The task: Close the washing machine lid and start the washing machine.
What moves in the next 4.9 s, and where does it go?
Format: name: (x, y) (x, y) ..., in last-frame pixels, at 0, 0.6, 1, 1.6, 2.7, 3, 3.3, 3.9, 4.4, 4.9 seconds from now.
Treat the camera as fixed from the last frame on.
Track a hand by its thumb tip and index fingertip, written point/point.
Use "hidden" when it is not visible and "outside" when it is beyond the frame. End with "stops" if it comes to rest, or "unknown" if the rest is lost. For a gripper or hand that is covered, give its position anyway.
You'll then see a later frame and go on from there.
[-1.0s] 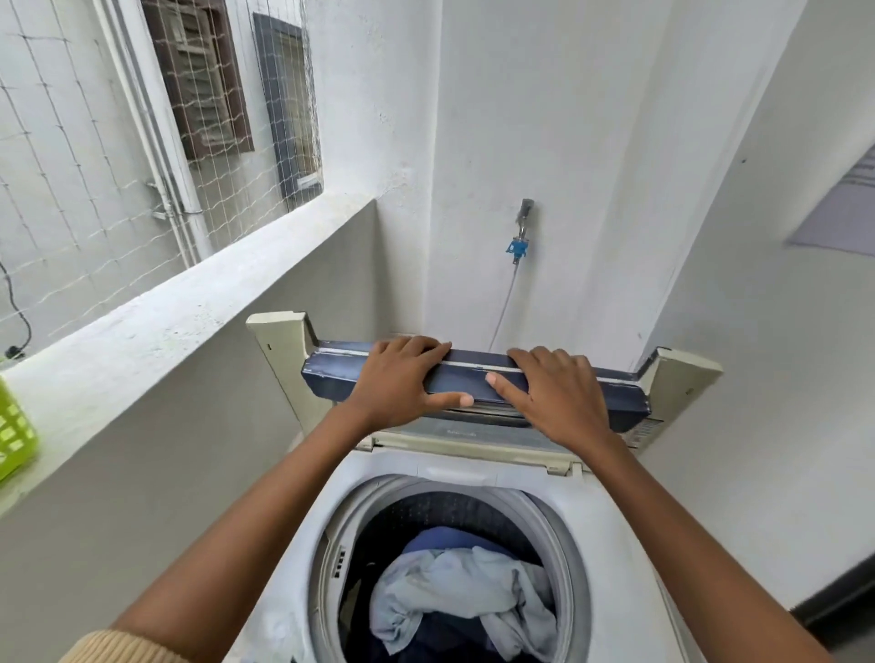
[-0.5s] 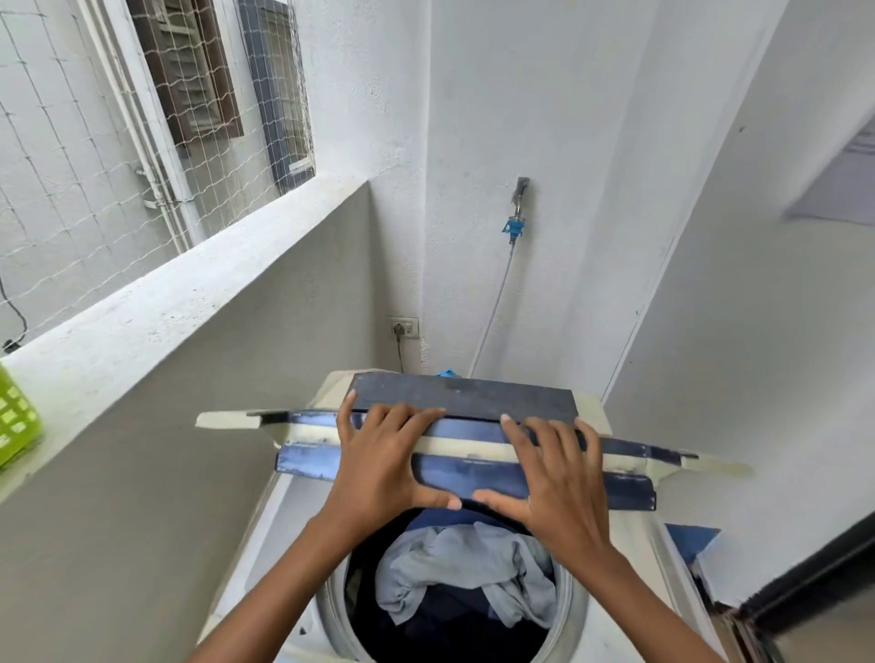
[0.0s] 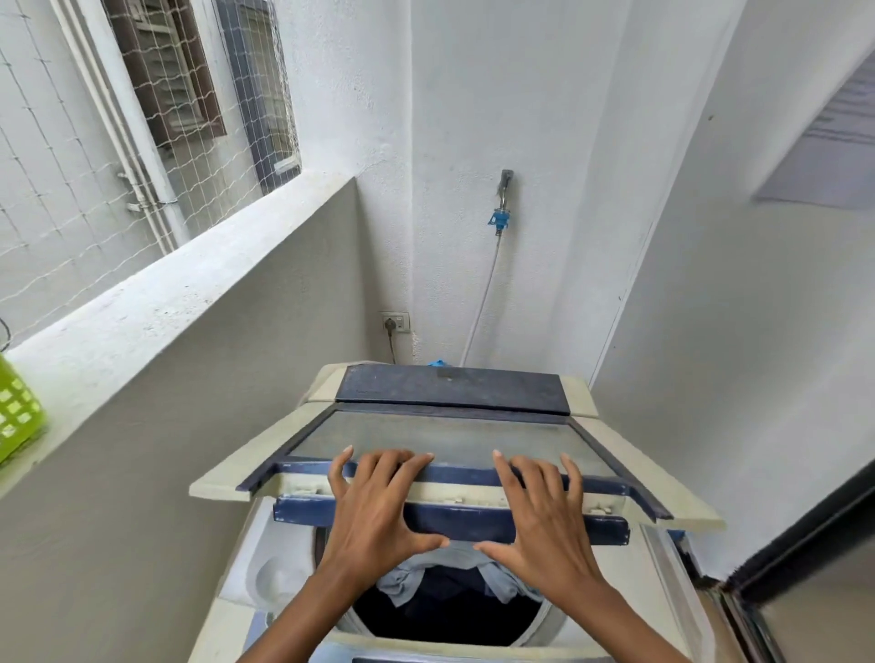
washing machine lid with glass window: (444, 451) (445, 487) stops
left hand: (455, 552)/(429, 465) (445, 641)/(450, 505) (449, 587)/(439, 531) (436, 582)/(437, 538) outside/(342, 646) outside/(342, 647) outside/(343, 648) outside/(342, 642) stops
right hand: (474, 553)/(499, 460) (471, 649)/(484, 566) (460, 576)/(487, 504) (460, 581)/(488, 500) outside outside outside outside outside outside

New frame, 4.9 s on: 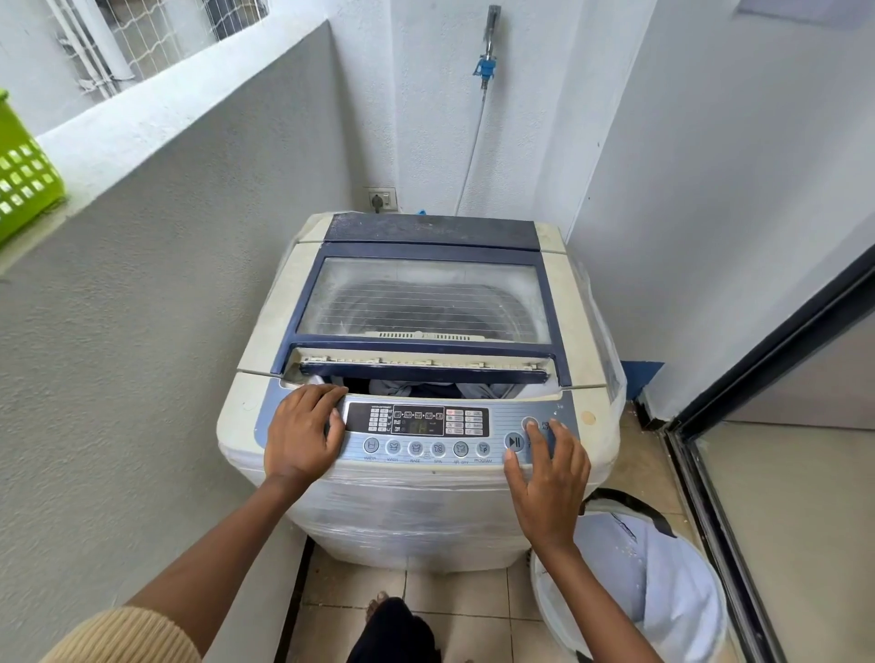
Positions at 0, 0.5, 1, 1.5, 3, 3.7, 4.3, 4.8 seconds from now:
left hand: (338, 410)/(339, 399) (336, 411)/(338, 398) (337, 410)/(339, 398) (334, 411)/(339, 398) (335, 410)/(339, 397) (336, 410)/(339, 397) (337, 410)/(340, 396) (350, 372)/(383, 369)
right hand: (514, 448)/(530, 424) (508, 474)/(520, 441) (515, 464)/(516, 445) (518, 444)/(528, 445) (510, 446)/(533, 439) (510, 443)/(535, 440) (515, 443)/(538, 439) (489, 369)/(465, 367)

